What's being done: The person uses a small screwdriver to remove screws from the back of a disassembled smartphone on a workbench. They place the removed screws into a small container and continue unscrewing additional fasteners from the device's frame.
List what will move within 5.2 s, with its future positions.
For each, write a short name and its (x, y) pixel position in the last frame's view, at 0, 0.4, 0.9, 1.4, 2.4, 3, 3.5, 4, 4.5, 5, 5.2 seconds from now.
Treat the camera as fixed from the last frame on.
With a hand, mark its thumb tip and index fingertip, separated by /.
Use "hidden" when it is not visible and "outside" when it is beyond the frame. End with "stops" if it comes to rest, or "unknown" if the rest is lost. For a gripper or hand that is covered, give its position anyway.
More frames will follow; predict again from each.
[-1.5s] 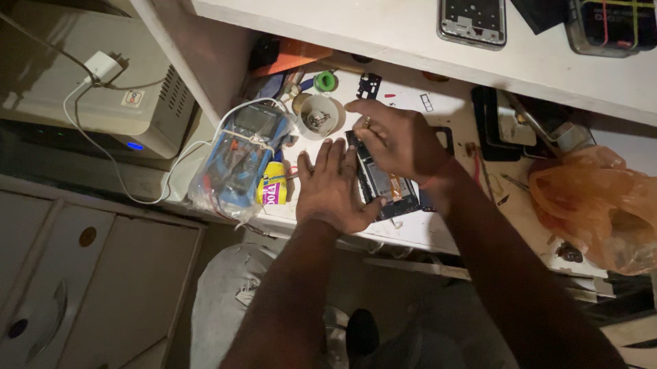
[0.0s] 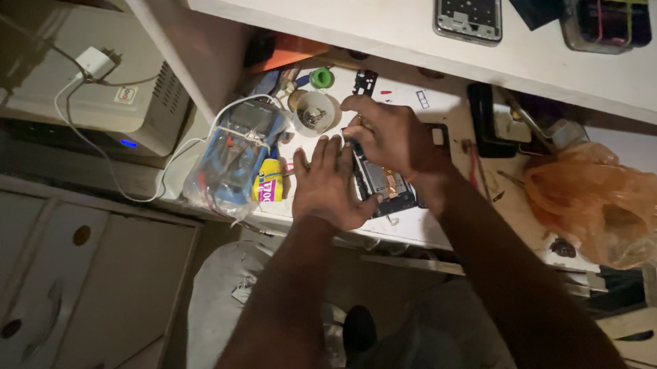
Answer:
small yellow-green screwdriver: (360, 121) (359, 119) (362, 116) (355, 118) (360, 120) (380, 117) (502, 167) (483, 157) (477, 175) stops
dark blue phone back cover: (433, 164) (433, 164) (433, 164) (433, 164) (433, 164) (433, 164) (433, 164) (433, 164) (433, 164) (430, 161) (445, 155)
right hand: (347, 124)/(345, 106) (356, 129)/(347, 102) (352, 128)/(350, 105) (355, 132)/(347, 108) (349, 131)/(354, 111) (360, 130)/(373, 105) (484, 158)/(550, 135) (473, 173)/(477, 142) (444, 193)/(463, 196) (447, 189)/(461, 195) (461, 184)/(469, 188)

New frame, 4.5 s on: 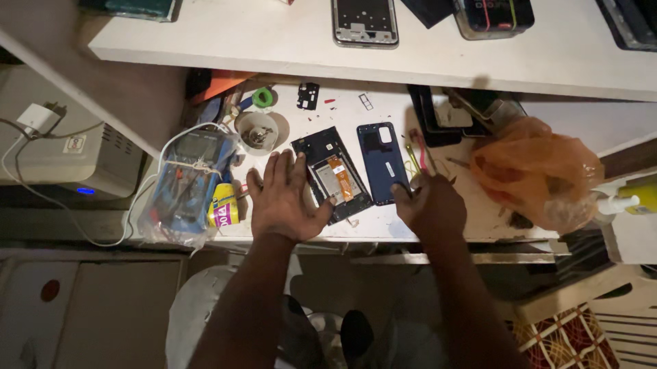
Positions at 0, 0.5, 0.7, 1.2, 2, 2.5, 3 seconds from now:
left hand: (328, 206)/(297, 156) (330, 206)/(299, 156) (331, 206)/(299, 156) (313, 202)/(296, 168) (311, 206)/(301, 179) stops
right hand: (396, 188)/(414, 188) (398, 184)/(412, 187) (405, 178)/(412, 181) (396, 180)/(406, 180) (354, 180)/(354, 180) (345, 170)/(354, 176) (340, 177)/(356, 182)

